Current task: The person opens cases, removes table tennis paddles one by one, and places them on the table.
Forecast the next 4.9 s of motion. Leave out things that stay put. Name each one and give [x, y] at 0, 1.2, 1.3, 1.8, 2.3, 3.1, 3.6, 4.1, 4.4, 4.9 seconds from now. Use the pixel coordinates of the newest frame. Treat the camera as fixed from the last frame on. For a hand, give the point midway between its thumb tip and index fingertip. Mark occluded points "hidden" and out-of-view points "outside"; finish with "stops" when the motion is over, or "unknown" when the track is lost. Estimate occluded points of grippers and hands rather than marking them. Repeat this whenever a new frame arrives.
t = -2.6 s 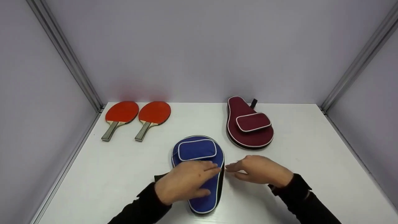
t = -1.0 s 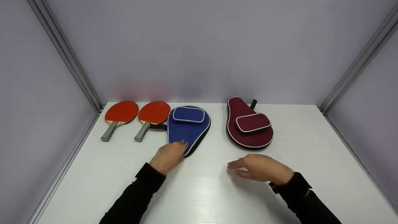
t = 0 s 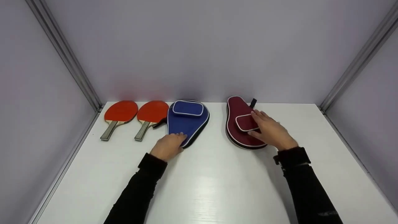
maroon paddle case: [248, 124] [240, 136] [240, 138] [236, 148] [233, 157] [235, 157] [239, 156] [242, 153] [243, 149] [245, 146]
left hand: [185, 142] [204, 140] [209, 141] [223, 149] [223, 153] [224, 156] [229, 155] [234, 153] [238, 150] [241, 147]
right hand: [250, 122] [250, 130] [249, 132] [245, 142] [243, 151] [264, 154] [267, 154] [274, 152] [277, 152] [281, 152]

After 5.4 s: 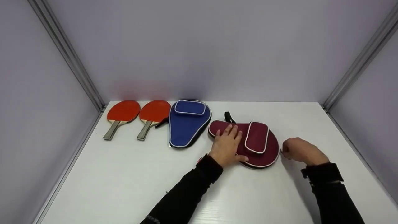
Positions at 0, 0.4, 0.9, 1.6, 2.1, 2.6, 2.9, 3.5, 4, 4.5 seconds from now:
maroon paddle case: [248, 143] [248, 140] [248, 137] [248, 135] [249, 137] [248, 149] [252, 159] stops
left hand: [244, 144] [246, 141] [247, 139] [246, 138] [243, 146] [247, 165] [249, 177] [251, 162] [249, 160] [247, 157]
right hand: [286, 156] [284, 161] [278, 162] [271, 160] [277, 154] [280, 145] [273, 143] [269, 143] stops

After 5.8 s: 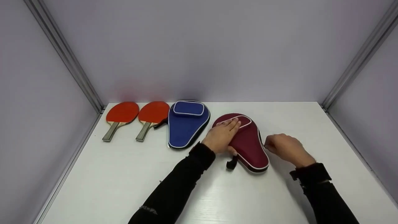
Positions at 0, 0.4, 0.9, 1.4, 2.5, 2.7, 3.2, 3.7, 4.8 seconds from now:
maroon paddle case: [243, 140] [243, 136] [244, 132] [244, 131] [243, 131] [245, 135] [245, 142] [244, 146] [243, 142]
left hand: [238, 137] [239, 132] [239, 128] [239, 127] [239, 128] [240, 129] [239, 133] [237, 134] [234, 123]
right hand: [266, 148] [270, 150] [274, 155] [274, 160] [257, 159] [259, 147] [263, 137] [263, 140] [259, 151]

